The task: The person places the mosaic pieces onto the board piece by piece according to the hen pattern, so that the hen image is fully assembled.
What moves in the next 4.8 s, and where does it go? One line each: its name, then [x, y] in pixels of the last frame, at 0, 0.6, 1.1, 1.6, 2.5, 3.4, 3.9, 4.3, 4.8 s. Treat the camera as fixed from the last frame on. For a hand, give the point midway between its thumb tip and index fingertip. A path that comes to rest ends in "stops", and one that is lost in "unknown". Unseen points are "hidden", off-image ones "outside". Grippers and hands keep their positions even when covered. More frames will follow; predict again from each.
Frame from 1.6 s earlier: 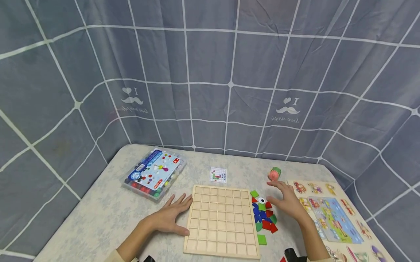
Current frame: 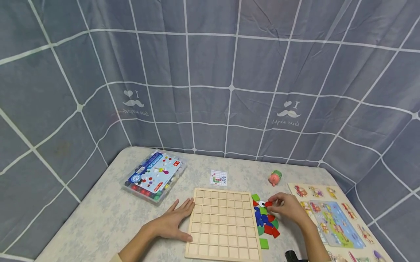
red quarter-circle mosaic piece: [268, 204] [256, 203] [248, 201] [230, 198] [215, 198] [207, 202] stops
right hand: [266, 207] [253, 205] [245, 203] [227, 201] [213, 200] [204, 204] [205, 205] [207, 203] [234, 199]

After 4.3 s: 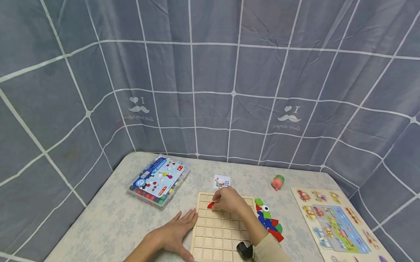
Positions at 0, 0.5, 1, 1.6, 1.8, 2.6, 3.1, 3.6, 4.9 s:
right hand: [211, 206] [237, 202] [257, 206] [263, 210] [264, 210] [267, 212] [268, 213] [269, 213] [262, 210]

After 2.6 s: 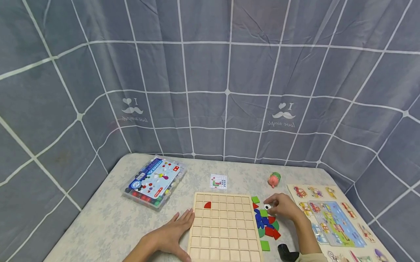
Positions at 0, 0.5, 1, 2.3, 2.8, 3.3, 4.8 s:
white eye mosaic piece: [267, 207] [268, 207] [269, 208] [261, 205] [257, 204] [243, 205] [206, 212]
right hand: [264, 210] [265, 210] [265, 211] [258, 208] [254, 206] [239, 206] [204, 216]

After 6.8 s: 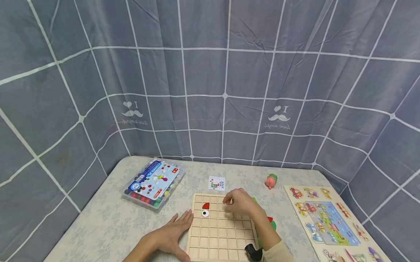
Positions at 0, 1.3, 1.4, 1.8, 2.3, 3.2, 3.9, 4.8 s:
red triangle mosaic piece: hidden [253, 206] [253, 206] [253, 203] [253, 203] [255, 203] [257, 202] [229, 201]
right hand: [222, 208] [251, 209] [251, 208] [249, 207] [250, 207] [252, 205] [255, 206] [227, 205]

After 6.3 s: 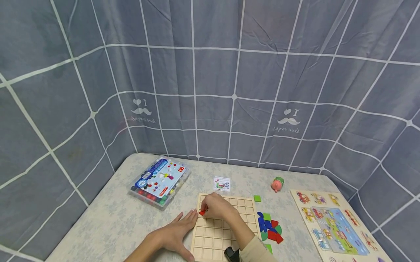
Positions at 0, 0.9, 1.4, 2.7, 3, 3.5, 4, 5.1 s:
light green square mosaic piece: [257, 198] [257, 198] [257, 198] [258, 199] [259, 200] [259, 200] [261, 201] [242, 202]
right hand: [202, 216] [205, 216] [215, 209] [254, 200] [256, 202] [258, 203] [259, 204] [240, 205]

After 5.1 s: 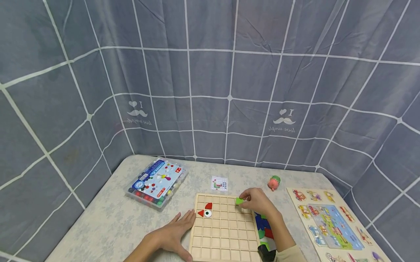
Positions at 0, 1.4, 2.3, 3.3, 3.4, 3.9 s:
light green square mosaic piece: [240, 202] [207, 221] stops
right hand: [237, 204] [205, 225] [206, 225] [239, 215] [245, 213] [261, 216]

